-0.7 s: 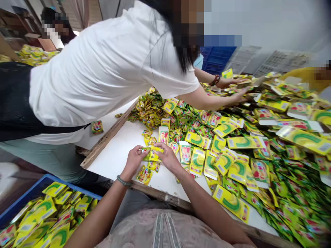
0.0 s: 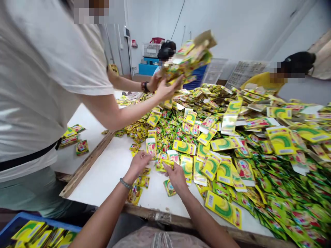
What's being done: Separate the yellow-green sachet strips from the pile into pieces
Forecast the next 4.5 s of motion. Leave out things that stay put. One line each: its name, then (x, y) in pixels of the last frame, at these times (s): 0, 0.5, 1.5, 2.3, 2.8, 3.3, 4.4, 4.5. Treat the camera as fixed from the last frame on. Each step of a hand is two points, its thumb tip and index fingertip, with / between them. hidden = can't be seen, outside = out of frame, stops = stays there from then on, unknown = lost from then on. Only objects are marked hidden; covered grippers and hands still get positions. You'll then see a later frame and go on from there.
yellow-green printed box: (151, 147) (159, 161) (150, 178) (146, 185) (145, 185) hidden (104, 139) (104, 139)
small yellow and green sachets: (165, 165) (178, 149) (156, 166) hidden hidden hidden hidden hidden
left hand: (155, 153)/(149, 156) (158, 163)/(155, 161) (153, 174)/(151, 171) (150, 176)/(150, 171) (152, 180)/(152, 173) (100, 141)/(85, 135) (165, 157)/(161, 155) (164, 157)/(159, 156)
right hand: (163, 162)/(163, 164) (176, 149)/(174, 148) (158, 167)/(157, 165) (153, 179)/(155, 162) (154, 178)/(153, 161) (165, 148)/(161, 135) (172, 151)/(173, 152) (173, 152)/(173, 152)

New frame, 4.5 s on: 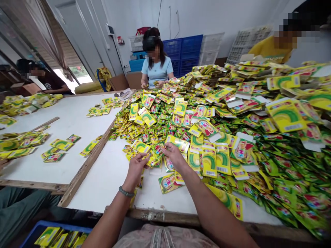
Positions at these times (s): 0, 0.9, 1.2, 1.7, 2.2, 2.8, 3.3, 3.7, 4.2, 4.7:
yellow-green printed box: (141, 147) (141, 147) (137, 148) (131, 149) (141, 159) (143, 162) (147, 165) (146, 167) (69, 142) (60, 145)
small yellow and green sachets: (156, 155) (153, 156) (164, 148) (163, 149) (162, 147) (157, 153) (155, 154) hidden hidden hidden
left hand: (151, 156)/(148, 155) (146, 152)/(141, 153) (152, 148)/(144, 139) (138, 154)/(135, 150) (135, 160)/(133, 157) (146, 165)/(142, 153) (145, 164)/(144, 155) (145, 165)/(145, 157) (117, 145)/(111, 142) (124, 152)/(124, 151)

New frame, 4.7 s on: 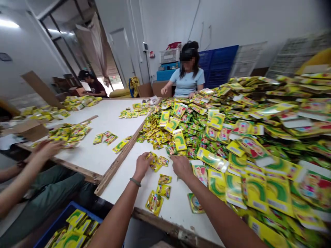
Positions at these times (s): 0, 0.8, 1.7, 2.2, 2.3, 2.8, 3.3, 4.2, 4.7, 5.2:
yellow-green printed box: hidden hidden (184, 174) (183, 167) (183, 172) (188, 177) (189, 178) (184, 180) (179, 180) (105, 150)
small yellow and green sachets: (153, 158) (184, 174) (212, 162) (200, 165) (197, 169) (197, 166) (196, 167) hidden hidden hidden
left hand: (155, 156)/(154, 155) (180, 168)/(178, 168) (178, 174)/(186, 168) (180, 170)/(177, 167) (180, 173)/(178, 170) (186, 175)/(184, 171) (188, 176)/(186, 170) (184, 174)/(183, 170) (180, 176)/(177, 168) unknown
right hand: (177, 163)/(171, 159) (187, 171)/(185, 169) (210, 159)/(209, 159) (201, 163)/(200, 162) (198, 167)/(196, 165) (195, 166)/(197, 167) (195, 166)/(197, 165) (189, 171)/(188, 179) (184, 172)/(181, 172) (169, 153)/(164, 146)

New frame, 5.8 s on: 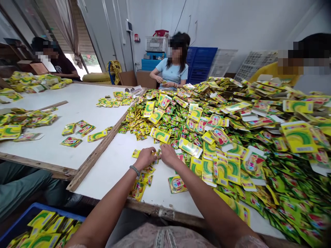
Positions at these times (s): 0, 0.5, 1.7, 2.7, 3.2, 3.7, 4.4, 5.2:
yellow-green printed box: (160, 135) (160, 135) (160, 135) (160, 135) (162, 135) (159, 143) (162, 155) (163, 157)
small yellow and green sachets: (157, 154) (167, 154) (168, 157) (166, 158) (176, 148) (175, 150) (173, 150) (171, 150)
left hand: (158, 157)/(156, 153) (156, 152)/(153, 147) (168, 156)/(166, 158) (168, 158)/(165, 158) (168, 134)/(162, 136) (162, 147)/(160, 141) (161, 154)/(158, 150) (163, 154)/(161, 151)
right hand: (161, 155)/(160, 150) (167, 152)/(169, 153) (168, 151)/(168, 155) (168, 153)/(168, 153) (174, 148)/(174, 147) (174, 148)/(174, 148) unknown

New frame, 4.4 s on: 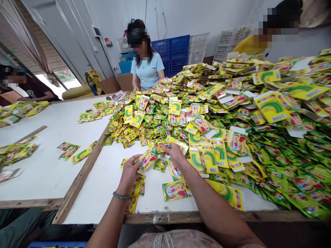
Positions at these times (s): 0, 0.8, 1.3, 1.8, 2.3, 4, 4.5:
yellow-green printed box: (147, 159) (148, 161) (145, 164) (107, 163) (67, 162) hidden hidden
yellow-green printed box: hidden hidden (175, 166) (175, 166) (175, 166) (145, 153) (150, 163)
small yellow and green sachets: hidden hidden hidden (159, 165) (153, 156) (170, 143) (159, 150)
left hand: (144, 159)/(143, 155) (146, 159)/(145, 155) (147, 160)/(145, 156) (95, 151)/(75, 152) (139, 158)/(138, 161) (141, 158)/(139, 154) (152, 165)/(152, 158)

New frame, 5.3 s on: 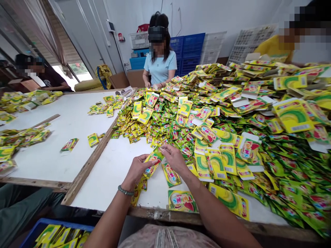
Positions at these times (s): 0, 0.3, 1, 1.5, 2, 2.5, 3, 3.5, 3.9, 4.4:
yellow-green printed box: (153, 163) (150, 162) (114, 153) (74, 135) (74, 135) (74, 135) hidden hidden hidden hidden
yellow-green printed box: (192, 170) (192, 170) (192, 170) (192, 170) (192, 170) (192, 170) (197, 187) (188, 168) (159, 166) (155, 169)
small yellow and green sachets: hidden hidden hidden (156, 141) (161, 156) (165, 160) (228, 183) (208, 171) (177, 158) (171, 159)
left hand: (156, 162)/(156, 158) (154, 160)/(154, 155) (117, 148)/(114, 149) (157, 154)/(151, 151) (158, 154)/(156, 154) (163, 161)/(159, 158) (190, 183)/(195, 172) (177, 165)/(178, 159) (157, 164)/(153, 155) (158, 165)/(157, 166)
right hand: (160, 150)/(159, 150) (156, 153)/(155, 155) (152, 145)/(152, 146) (156, 142)/(157, 139) unknown

